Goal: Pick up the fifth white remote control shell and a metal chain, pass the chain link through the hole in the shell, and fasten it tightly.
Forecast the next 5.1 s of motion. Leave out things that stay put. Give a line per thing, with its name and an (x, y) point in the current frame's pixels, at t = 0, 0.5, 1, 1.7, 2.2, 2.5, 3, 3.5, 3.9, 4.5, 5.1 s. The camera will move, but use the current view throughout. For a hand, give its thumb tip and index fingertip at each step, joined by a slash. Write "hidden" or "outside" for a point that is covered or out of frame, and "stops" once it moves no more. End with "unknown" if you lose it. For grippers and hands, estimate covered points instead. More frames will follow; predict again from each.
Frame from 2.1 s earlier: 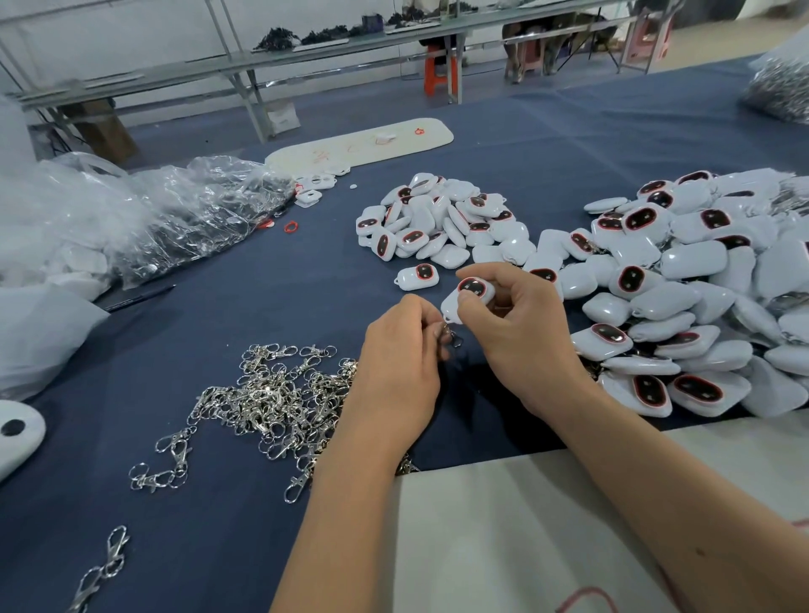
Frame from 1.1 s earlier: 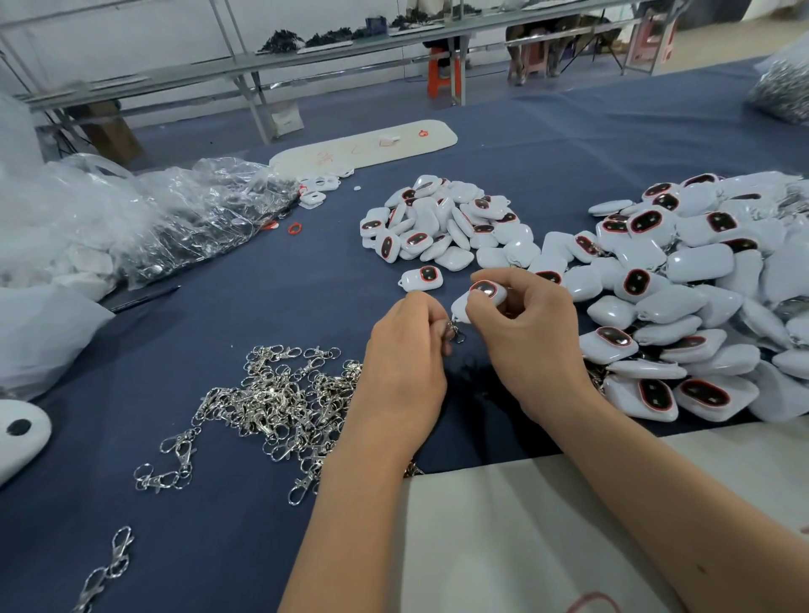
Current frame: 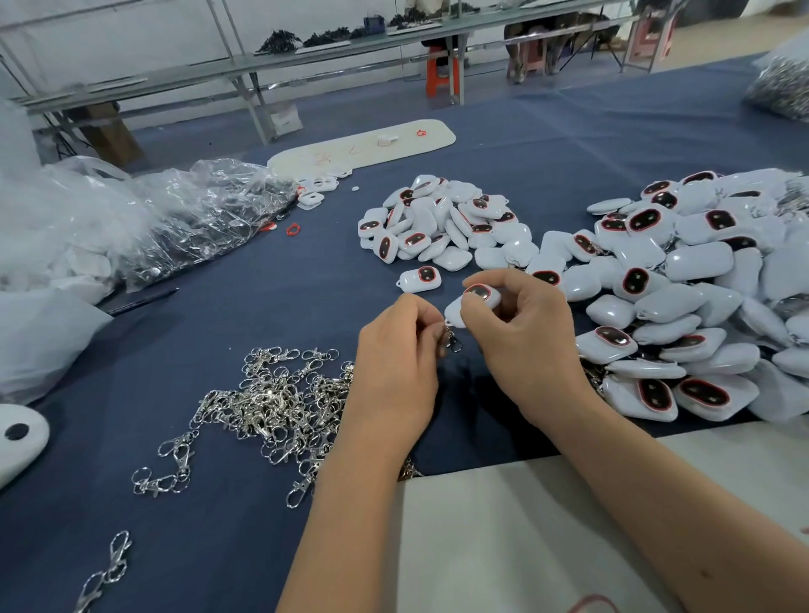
white remote shell with red-black panel: (473, 305) (473, 301) (468, 299) (465, 298) (461, 303) (457, 309) (455, 308) (449, 305) (465, 297) (452, 300) (448, 312)
silver clasp chain: (451, 340) (446, 330) (454, 338) (448, 336) (447, 339) (438, 337) (437, 337) (422, 333) (437, 321) (418, 308) (411, 336)
left hand: (428, 326)/(439, 335) (430, 316)/(442, 326) (436, 319)/(439, 343) (437, 332)/(439, 325) (433, 329)/(442, 326) (436, 338)/(435, 337) (437, 343)/(435, 344) (435, 336)/(424, 330) (438, 332)/(436, 324) (414, 313)/(417, 304) (412, 335)/(436, 325)
right hand: (470, 298)/(464, 296) (473, 292)/(462, 283) (467, 289)/(455, 277) (464, 288)/(450, 277) (461, 292)/(447, 282) (455, 302)/(446, 292) (455, 301)/(442, 290) (451, 303)/(439, 285) (464, 290)/(460, 278) (434, 322)/(437, 286) (428, 335)/(438, 303)

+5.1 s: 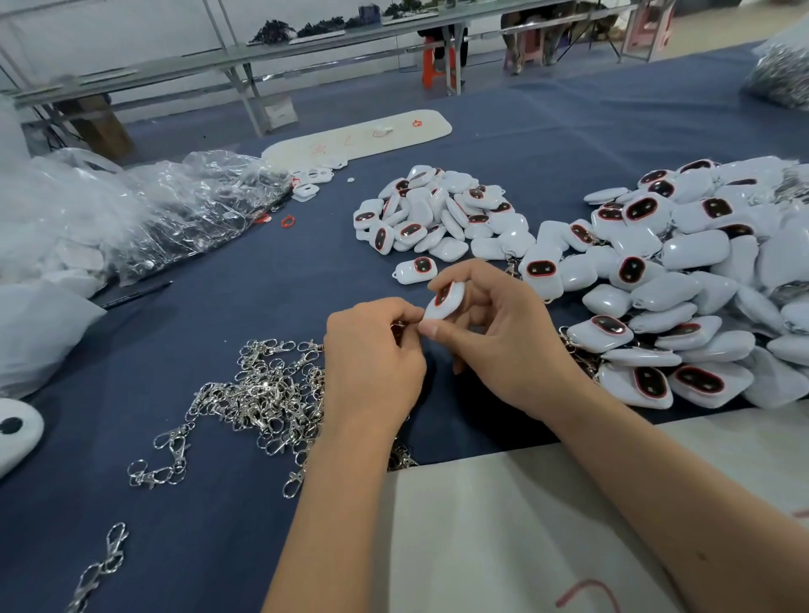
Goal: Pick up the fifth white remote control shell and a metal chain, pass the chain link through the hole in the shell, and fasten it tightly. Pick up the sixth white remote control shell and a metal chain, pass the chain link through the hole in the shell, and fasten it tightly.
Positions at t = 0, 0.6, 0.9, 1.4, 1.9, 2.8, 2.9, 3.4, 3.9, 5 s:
white remote shell with red-black panel: (444, 302) (459, 279) (460, 289) (454, 283) (462, 284) (452, 286) (455, 286) (482, 269) hidden hidden
silver clasp chain: (407, 326) (423, 287) (432, 316) (411, 290) (419, 308) (406, 291) (406, 294) (431, 298) hidden hidden
silver clasp chain: hidden hidden hidden hidden hidden hidden hidden hidden (397, 333) (412, 309)
left hand: (408, 326)/(432, 316) (416, 299)/(430, 301) (423, 318)/(433, 327) (422, 287)/(425, 283) (420, 310)/(428, 318) (415, 293)/(414, 285) (415, 296)/(418, 286) (428, 304)/(433, 290) (403, 324)/(390, 330) (411, 310)/(420, 307)
right hand: (424, 325)/(434, 293) (452, 294)/(439, 264) (447, 303)/(443, 273) (450, 297)/(428, 269) (451, 298)/(441, 272) (453, 293)/(438, 279) (455, 290)/(442, 279) (475, 269)/(476, 256) (453, 302)/(450, 262) (518, 277)/(541, 276)

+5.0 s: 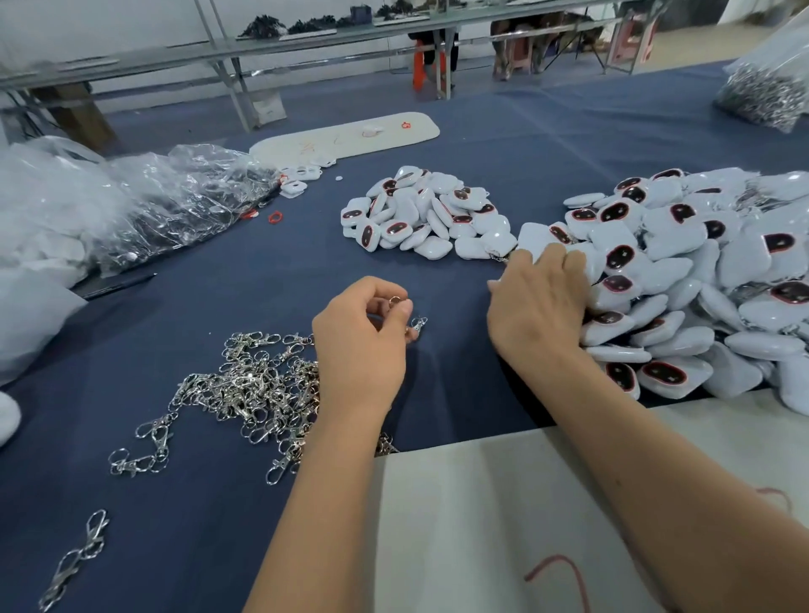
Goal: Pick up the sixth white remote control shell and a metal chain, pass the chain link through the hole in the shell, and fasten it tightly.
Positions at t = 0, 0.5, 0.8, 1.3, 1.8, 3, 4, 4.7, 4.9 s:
white remote shell with red-black panel: hidden (473, 291) (451, 309) (483, 290) (468, 299) (471, 291) (472, 296) (469, 299) (460, 306)
silver clasp chain: (396, 303) (397, 301) (403, 296) (413, 288) (415, 298) (423, 293) (415, 282) (411, 289) (413, 294)
left hand: (395, 304)/(404, 301) (387, 297)/(388, 290) (389, 287)/(393, 283) (395, 294)/(399, 288) (407, 299)/(410, 306) (407, 288)/(419, 293) (414, 292)/(414, 294) (414, 296)/(414, 298) (414, 301)/(413, 298)
right hand: (499, 275)/(520, 274) (436, 274)/(444, 302) (406, 309)/(396, 303) (432, 280)/(432, 289) (423, 294)/(414, 290) (426, 287)/(423, 293) (434, 281)/(421, 285) (427, 290)/(419, 291) (429, 296)/(419, 299)

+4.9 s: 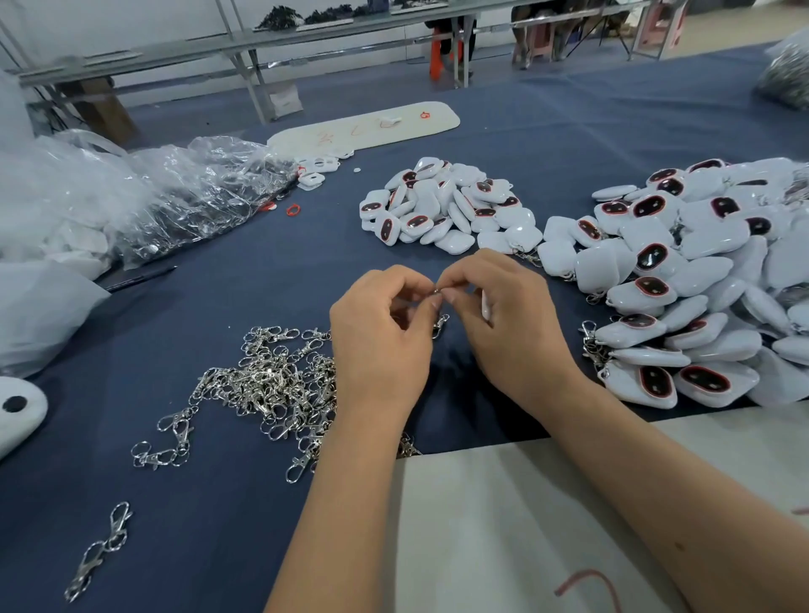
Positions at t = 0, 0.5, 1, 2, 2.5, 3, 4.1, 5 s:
white remote shell with red-black panel: (485, 303) (493, 298) (496, 294) (492, 300) (491, 302) (493, 297) (497, 298) (474, 289)
silver clasp chain: (436, 291) (426, 295) (438, 291) (448, 297) (450, 301) (438, 299) (441, 300) (451, 309)
left hand: (437, 297)/(436, 295) (424, 299)/(427, 304) (431, 297)/(439, 296) (432, 298)/(446, 301) (445, 305)/(445, 303) (423, 297)/(436, 301) (422, 287)/(436, 295) (433, 298)/(441, 310)
right hand: (453, 293)/(442, 296) (451, 286)/(443, 286) (450, 289)/(442, 295) (452, 293)/(440, 297) (458, 301)/(436, 300) (448, 295)/(437, 302) (450, 291)/(442, 299) (464, 275)/(473, 266)

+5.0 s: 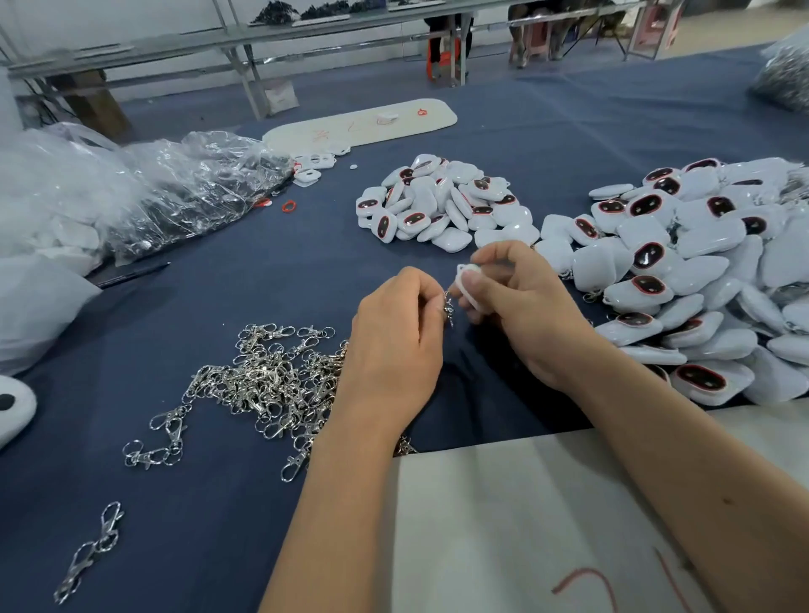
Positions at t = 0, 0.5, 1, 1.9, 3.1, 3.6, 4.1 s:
silver clasp chain: (449, 307) (457, 308) (456, 315) (453, 327) (454, 319) (463, 318) (461, 336)
left hand: (430, 296)/(438, 307) (446, 308)/(449, 316) (446, 323)/(454, 322) (436, 308)/(440, 315) (425, 324)/(442, 319) (442, 301)/(452, 308) (439, 329)/(447, 325)
right hand: (461, 272)/(470, 264) (470, 232)/(479, 283) (458, 267)/(453, 275) (462, 284)/(455, 292) (467, 283)/(465, 290) (469, 278)/(471, 287) (456, 275)/(455, 284)

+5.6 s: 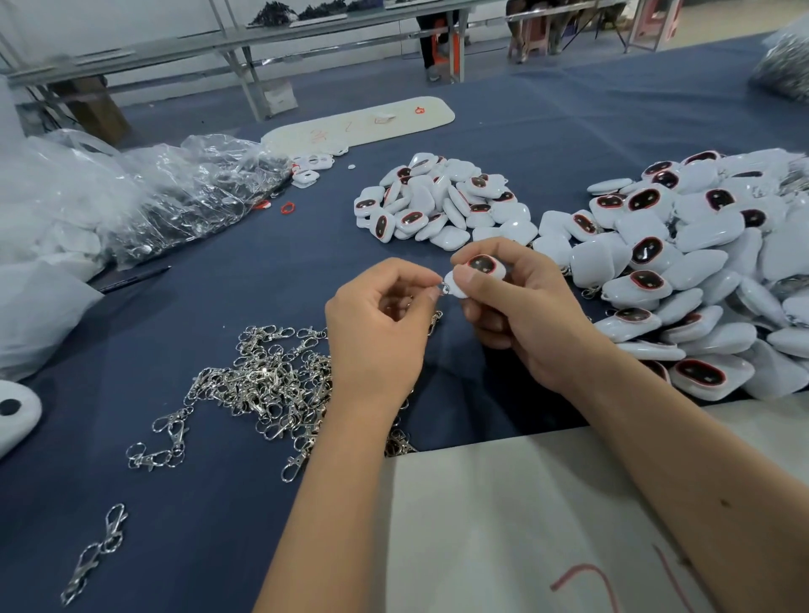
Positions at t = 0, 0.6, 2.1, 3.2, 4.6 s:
white remote shell with red-black panel: (474, 276) (467, 279) (455, 280) (450, 272) (486, 249)
silver clasp chain: (441, 289) (439, 301) (420, 293) (419, 271) (452, 268)
left hand: (433, 291)/(439, 286) (424, 308)/(437, 311) (401, 293)/(416, 292) (413, 277)/(412, 268) (382, 283)/(377, 272)
right hand: (458, 272)/(457, 266) (444, 289)/(447, 273) (441, 300)/(440, 276) (442, 298)/(423, 253) (472, 270)/(468, 231)

